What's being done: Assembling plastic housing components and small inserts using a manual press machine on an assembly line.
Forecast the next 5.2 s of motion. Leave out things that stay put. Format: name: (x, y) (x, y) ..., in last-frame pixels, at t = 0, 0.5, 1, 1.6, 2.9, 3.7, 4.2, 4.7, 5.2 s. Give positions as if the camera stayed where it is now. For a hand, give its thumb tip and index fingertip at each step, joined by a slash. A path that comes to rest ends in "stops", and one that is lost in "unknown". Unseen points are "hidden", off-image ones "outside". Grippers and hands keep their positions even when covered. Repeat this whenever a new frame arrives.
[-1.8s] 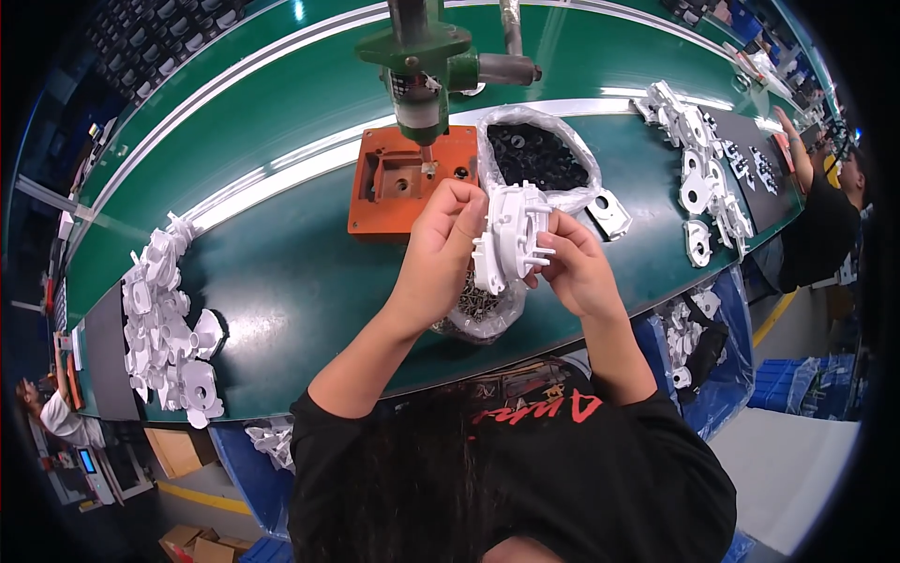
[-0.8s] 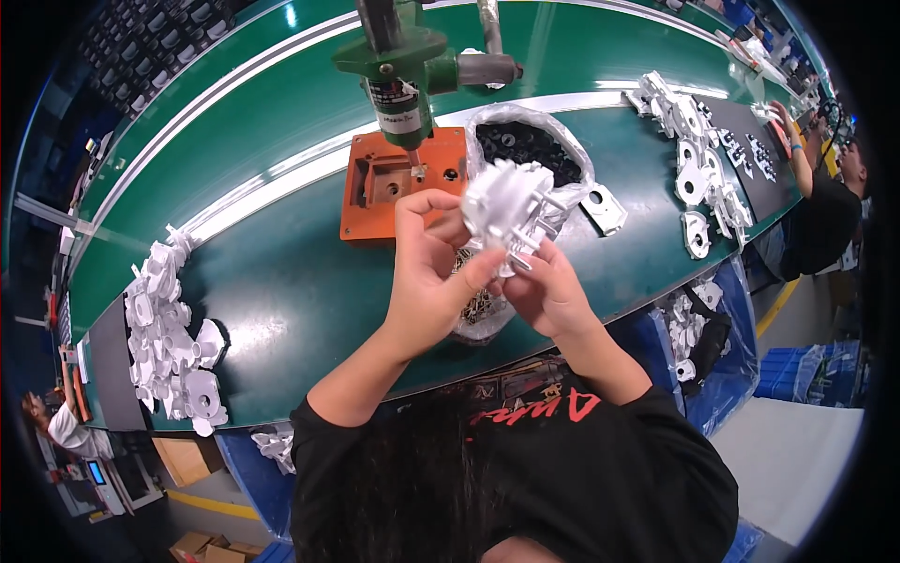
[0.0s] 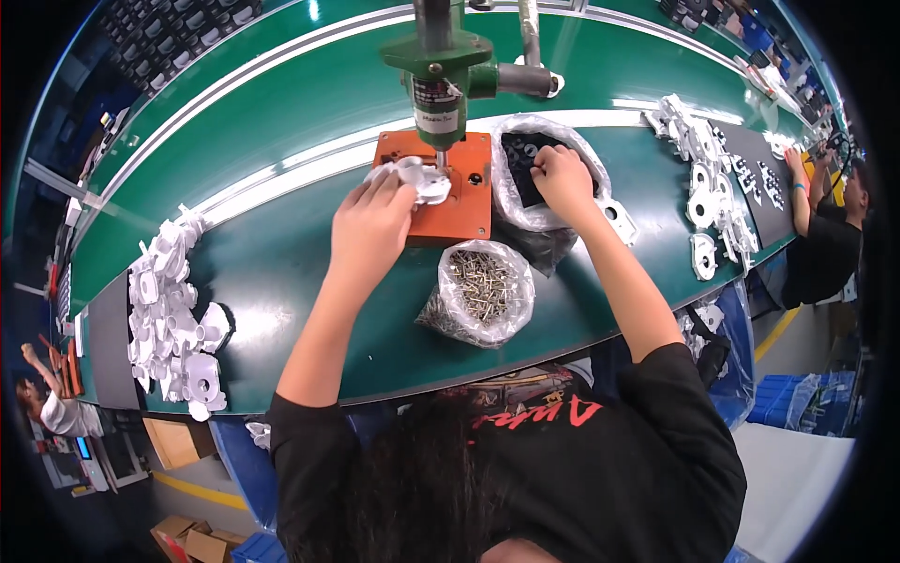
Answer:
small metal pin: hidden hidden hidden hidden (478, 182) (456, 171) stops
left hand: (402, 209)/(400, 197) (415, 201)/(412, 195) (427, 204)/(423, 194) stops
right hand: (535, 167)/(541, 164) (513, 161)/(514, 151) (455, 174)/(456, 168) (458, 196)/(448, 181) (484, 193)/(488, 188) (460, 169)/(463, 169) (457, 169)/(461, 169) (461, 154)/(466, 158) (456, 163)/(459, 164)

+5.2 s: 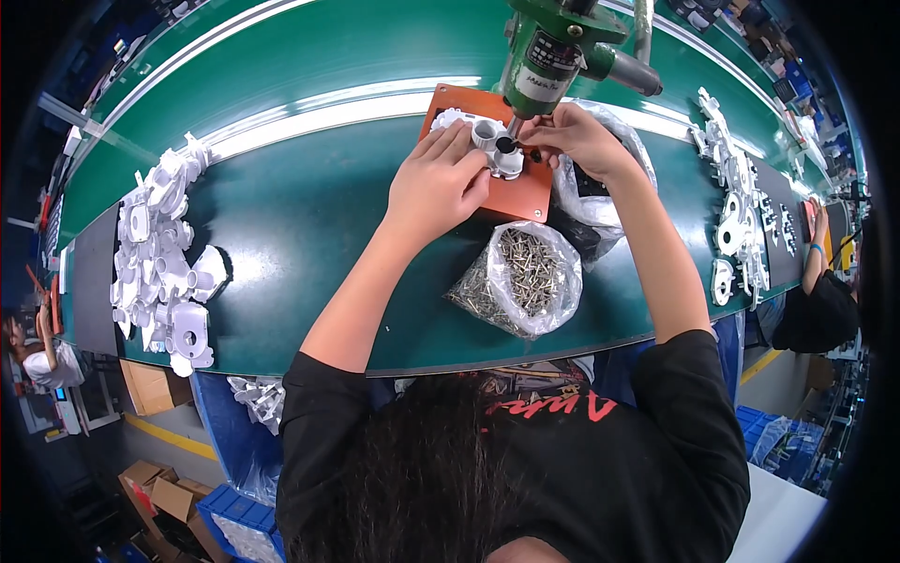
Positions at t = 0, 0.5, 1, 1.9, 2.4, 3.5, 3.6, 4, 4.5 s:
white plastic housing assembly: (485, 142) (487, 144) (484, 142) (486, 146) (488, 143) (376, 67) (375, 54) stops
white plastic housing: (210, 272) (210, 272) (210, 272) (210, 272) (210, 272) (210, 272) (210, 272) (211, 267) (230, 229)
white plastic cover plate: (721, 281) (721, 281) (721, 281) (721, 281) (721, 281) (709, 261) (708, 261) (706, 262) (680, 245)
metal press lever with red knob: (644, 25) (644, 25) (644, 25) (652, 201) (652, 8) (652, 33) stops
left hand: (480, 169)/(475, 159) (481, 169)/(477, 160) (477, 171)/(472, 160) (469, 171)/(466, 165) (476, 166)/(466, 129) (383, 83)/(361, 58) (369, 107)/(347, 75) (199, 266)/(178, 266) (228, 229)/(210, 230)
right hand: (520, 136)/(522, 137) (515, 136)/(522, 138) (517, 138)/(507, 121) (617, 426)/(632, 387) outside (699, 260)/(714, 257) (699, 261)/(715, 257) (700, 263)/(716, 255) (666, 259)/(681, 241)

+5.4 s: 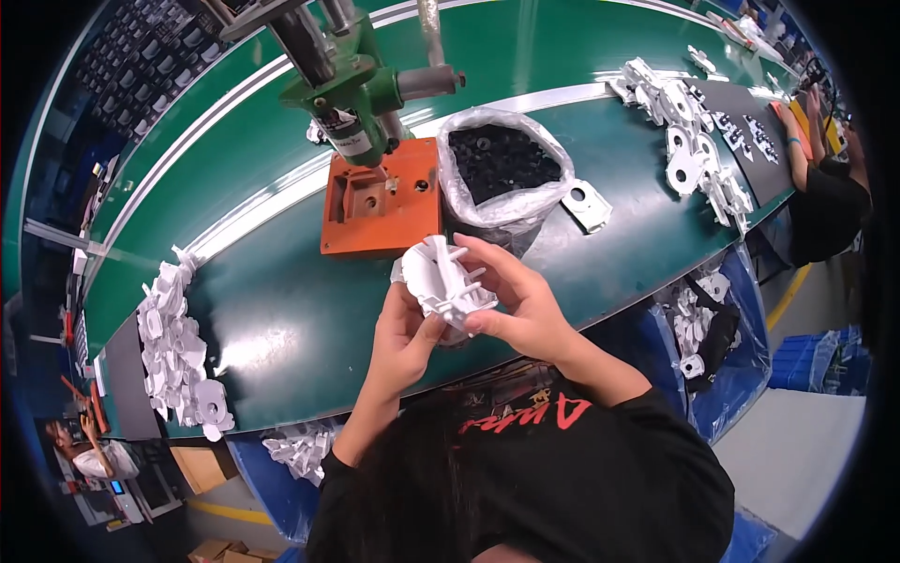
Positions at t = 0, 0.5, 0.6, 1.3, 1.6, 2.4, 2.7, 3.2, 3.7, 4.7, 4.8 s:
white plastic housing: (432, 277) (440, 273) (450, 286) (465, 300) (373, 199) (368, 194) (363, 191) stops
white plastic cover plate: (463, 289) (462, 290) (472, 304) (480, 311) hidden hidden hidden hidden hidden hidden hidden
small black round insert: hidden hidden hidden hidden hidden (425, 168) (398, 178) (391, 195) (392, 186) stops
left hand: (438, 306)/(426, 267) (461, 312)/(445, 300) (467, 335)/(448, 302) (440, 333)/(444, 307) (357, 228)/(355, 208) (372, 218)/(364, 206) (376, 211)/(370, 198) (375, 210)/(369, 199) unknown
right hand: (463, 327)/(458, 236) (474, 309)/(457, 242) (484, 291)/(455, 246) (468, 272)/(449, 272) (486, 144)/(492, 133) (434, 167)/(424, 154) (408, 180)/(405, 169) (402, 197)/(399, 184) (403, 191)/(402, 183) (439, 299)/(431, 288) (437, 296)/(431, 287)

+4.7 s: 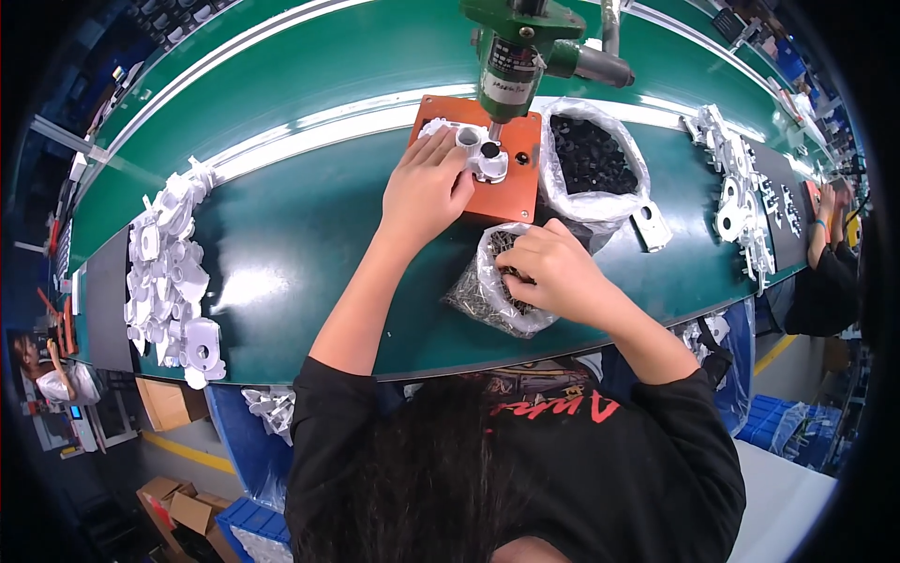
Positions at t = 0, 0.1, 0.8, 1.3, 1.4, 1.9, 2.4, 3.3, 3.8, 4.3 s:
right hand: (511, 280)/(507, 267) (510, 276)/(507, 266) (515, 272)/(513, 266) (517, 271)/(515, 264) (516, 271)/(516, 264) (519, 269)/(517, 262) (522, 267)/(520, 263) (522, 263)/(518, 263) (523, 263)/(518, 265) (523, 255)/(515, 247)

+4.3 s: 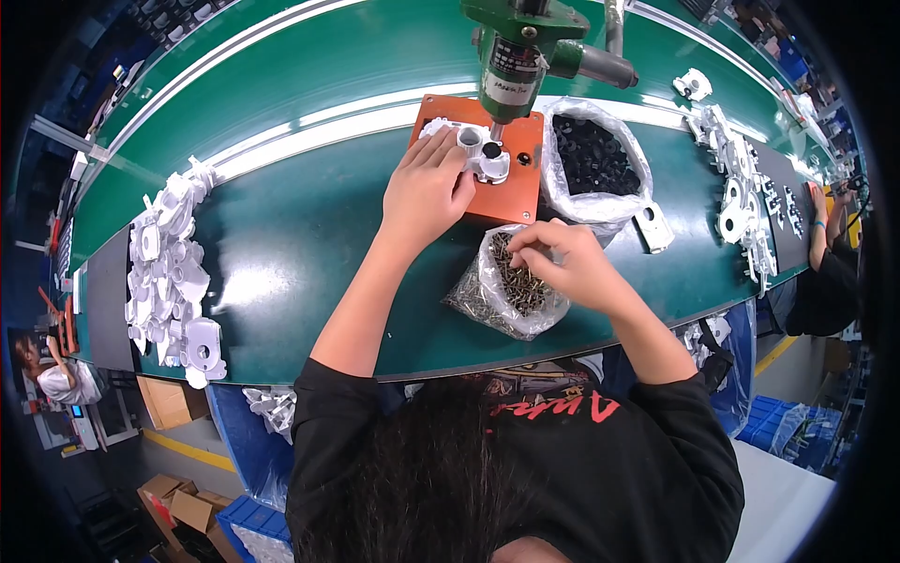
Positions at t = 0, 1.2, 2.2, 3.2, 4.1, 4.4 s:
small metal pin: (512, 256) (512, 154) (499, 146) stops
right hand: (525, 256)/(517, 249) (522, 150)/(516, 134) (501, 142)/(499, 137) (492, 149)/(492, 139) (495, 149)/(497, 145) (494, 149)/(498, 145)

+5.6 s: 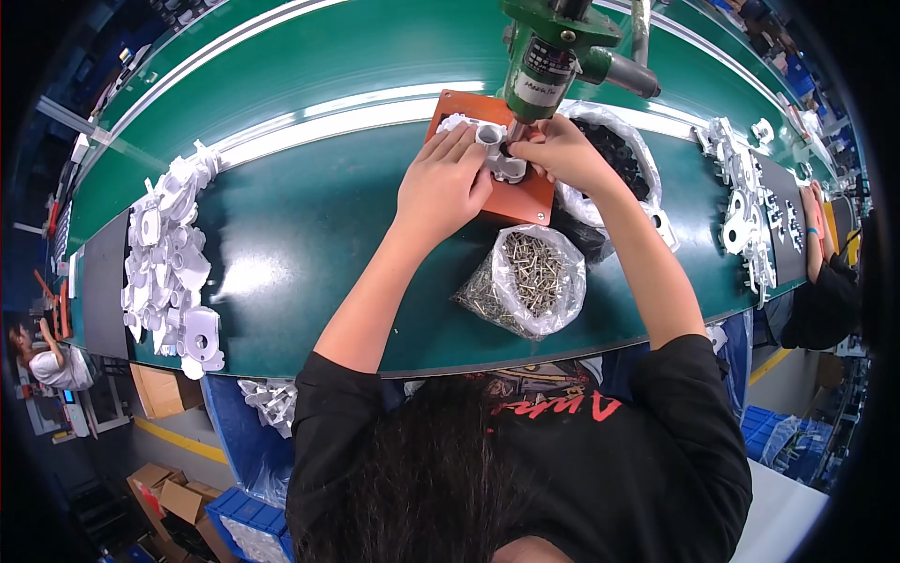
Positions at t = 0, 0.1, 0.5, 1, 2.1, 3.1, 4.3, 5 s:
white plastic housing: (489, 146) (489, 146) (487, 145) (485, 145) (520, 138) (494, 11) stops
white plastic housing: (201, 335) (201, 335) (201, 335) (201, 335) (201, 335) (201, 335) (189, 336) (603, 325)
white plastic cover plate: (734, 235) (734, 235) (734, 235) (734, 235) (734, 235) (727, 205) (690, 215) (617, 310)
metal press lever with red knob: (641, 27) (641, 27) (641, 27) (641, 27) (745, 57) outside stops
right hand: (510, 148)/(513, 142) (510, 148)/(514, 141) (509, 148)/(514, 144) (645, 107)/(629, 103) (803, 79)/(784, 52) (726, 227)/(739, 218) (718, 209)/(695, 187) (652, 289)/(555, 216)

